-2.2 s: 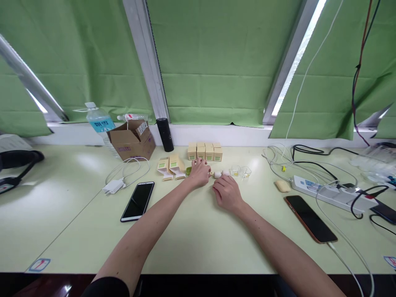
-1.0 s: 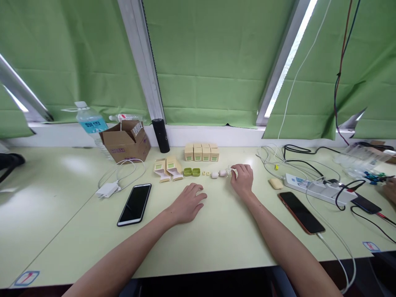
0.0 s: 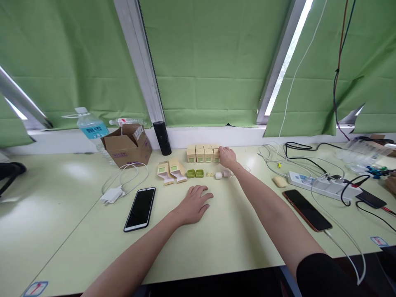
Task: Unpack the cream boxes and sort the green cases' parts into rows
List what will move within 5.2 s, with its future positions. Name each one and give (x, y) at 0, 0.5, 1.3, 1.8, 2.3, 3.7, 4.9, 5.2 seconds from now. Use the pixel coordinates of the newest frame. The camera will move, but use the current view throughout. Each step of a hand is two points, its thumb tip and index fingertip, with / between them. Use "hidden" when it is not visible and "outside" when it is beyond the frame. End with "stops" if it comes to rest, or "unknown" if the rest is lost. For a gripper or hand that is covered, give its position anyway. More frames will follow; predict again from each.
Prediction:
cream carton with green label: (217, 155) (213, 181) (213, 191) (212, 194) (213, 196) (209, 187) (197, 179) (197, 179)
green case base: hidden hidden hidden hidden hidden (210, 188) (219, 186) (215, 195)
left hand: (206, 205)/(213, 199) (198, 194)/(201, 181) (211, 202)/(209, 187) (208, 202)/(210, 188) (205, 201)/(213, 191) (202, 196)/(209, 180) (196, 184)/(192, 171) (193, 179)/(191, 173)
right hand: (222, 157)/(218, 153) (219, 182)/(214, 168) (220, 187)/(218, 183) (217, 197)/(212, 181) (217, 203)/(210, 182) (218, 188)/(218, 191) (221, 183)/(221, 185) (218, 191)/(215, 190)

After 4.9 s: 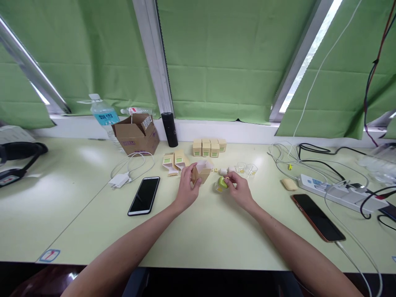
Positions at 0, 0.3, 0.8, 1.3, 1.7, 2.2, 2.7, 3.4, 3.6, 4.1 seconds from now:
cream carton with green label: (201, 172) (201, 173) (217, 183) (217, 181) (217, 180) (217, 179) (217, 179) (216, 180) (218, 182) (208, 182)
green case base: (223, 182) (218, 190) (219, 192) stops
left hand: (200, 178)/(196, 164) (197, 172)/(196, 166) (206, 180)/(209, 176) (212, 190)/(210, 174) (212, 190)/(208, 176) (214, 196)/(210, 178) (209, 188)/(211, 175) (211, 188)/(208, 176) (213, 186)/(208, 178) (204, 180)/(204, 180)
right hand: (225, 179)/(225, 181) (221, 187)/(219, 186) (222, 183)/(218, 176) (223, 178)/(222, 176) (218, 185)/(219, 173) (222, 178)/(221, 175) (221, 179)/(222, 172) (219, 180)/(222, 174) stops

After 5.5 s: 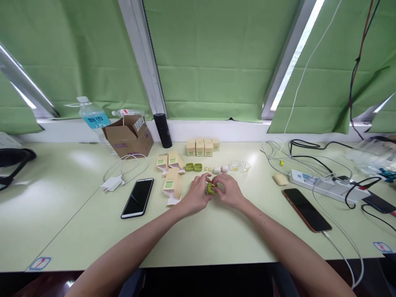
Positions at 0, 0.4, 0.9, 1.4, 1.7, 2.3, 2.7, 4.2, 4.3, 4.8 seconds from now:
green case base: (211, 189) (212, 181) (209, 183) (201, 176) (202, 177) (202, 177) (202, 177) (202, 186) stops
clear plastic case lid: hidden (210, 190) (212, 192) (226, 179) (233, 176) (243, 171) (238, 175) (235, 173) stops
left hand: (211, 195)/(212, 179) (211, 195)/(210, 177) (208, 186)/(209, 178) (201, 179)/(199, 172) (202, 180)/(199, 173) (202, 180)/(200, 174) (203, 180)/(200, 174) (212, 186)/(205, 185) (210, 186)/(207, 185) (207, 186)/(210, 180)
right hand: (215, 188)/(214, 188) (216, 178)/(216, 179) (216, 178)/(215, 178) (230, 182)/(228, 186) (241, 179)/(238, 181) (251, 173)/(245, 169) (245, 175)/(238, 171) (209, 188)/(204, 183) (211, 188)/(206, 183) (210, 191)/(207, 182)

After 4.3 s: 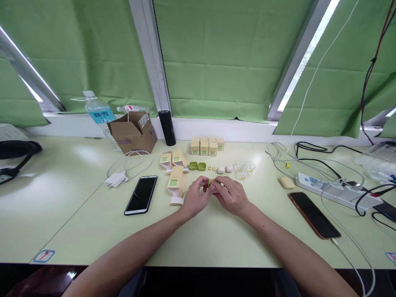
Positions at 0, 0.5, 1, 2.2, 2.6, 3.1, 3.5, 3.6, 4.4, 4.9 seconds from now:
pale pink case insert: (212, 188) (214, 187) (214, 185) (231, 170) (229, 176) (229, 175) hidden hidden hidden hidden
left hand: (214, 186)/(210, 185) (211, 186)/(214, 180) (209, 183)/(214, 179) (209, 184)/(208, 172) (208, 183)/(207, 172) (208, 183)/(208, 172) (211, 187)/(208, 172) (212, 189)/(209, 174) (212, 184)/(211, 184) (215, 184)/(211, 187)
right hand: (215, 188)/(210, 183) (214, 191)/(211, 182) (215, 188)/(210, 181) (232, 172)/(231, 167) (232, 179)/(229, 174) (232, 179)/(230, 172) (219, 188)/(216, 172) (216, 190)/(212, 174) (217, 191)/(214, 177) (216, 191)/(213, 178)

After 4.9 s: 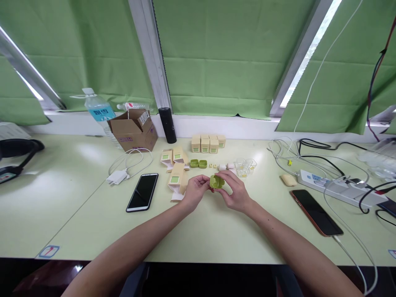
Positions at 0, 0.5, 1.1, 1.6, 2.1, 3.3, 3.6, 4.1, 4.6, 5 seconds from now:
green case base: (217, 181) (216, 180) (216, 182) (216, 184) (212, 181) (205, 173) stops
left hand: (216, 181)/(213, 184) (213, 184)/(212, 173) (218, 188)/(215, 176) (217, 191)/(219, 180) (212, 186)/(211, 179) (197, 179)/(201, 182) (196, 179)/(201, 181) (208, 192)/(212, 195) (213, 193)/(214, 190) (213, 193)/(214, 189)
right hand: (218, 188)/(214, 176) (217, 186)/(216, 179) (218, 187)/(214, 180) (220, 183)/(217, 186) (224, 172)/(221, 174) (219, 190)/(216, 192) stops

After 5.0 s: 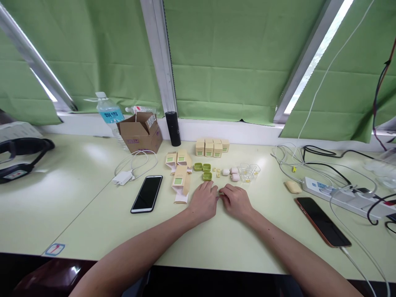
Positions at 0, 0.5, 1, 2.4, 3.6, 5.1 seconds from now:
cream carton with green label: (225, 145) (225, 145) (225, 147) (218, 196) (219, 201) (222, 191)
left hand: (216, 197)/(217, 193) (216, 199)/(220, 196) (217, 200)/(220, 198) (219, 204)/(219, 189) (211, 203)/(222, 194) (213, 198)/(218, 183)
right hand: (225, 195)/(220, 195) (236, 161)/(233, 156) (228, 152)/(224, 143) (223, 197)/(221, 184) (222, 203)/(220, 181) (225, 196)/(230, 206)

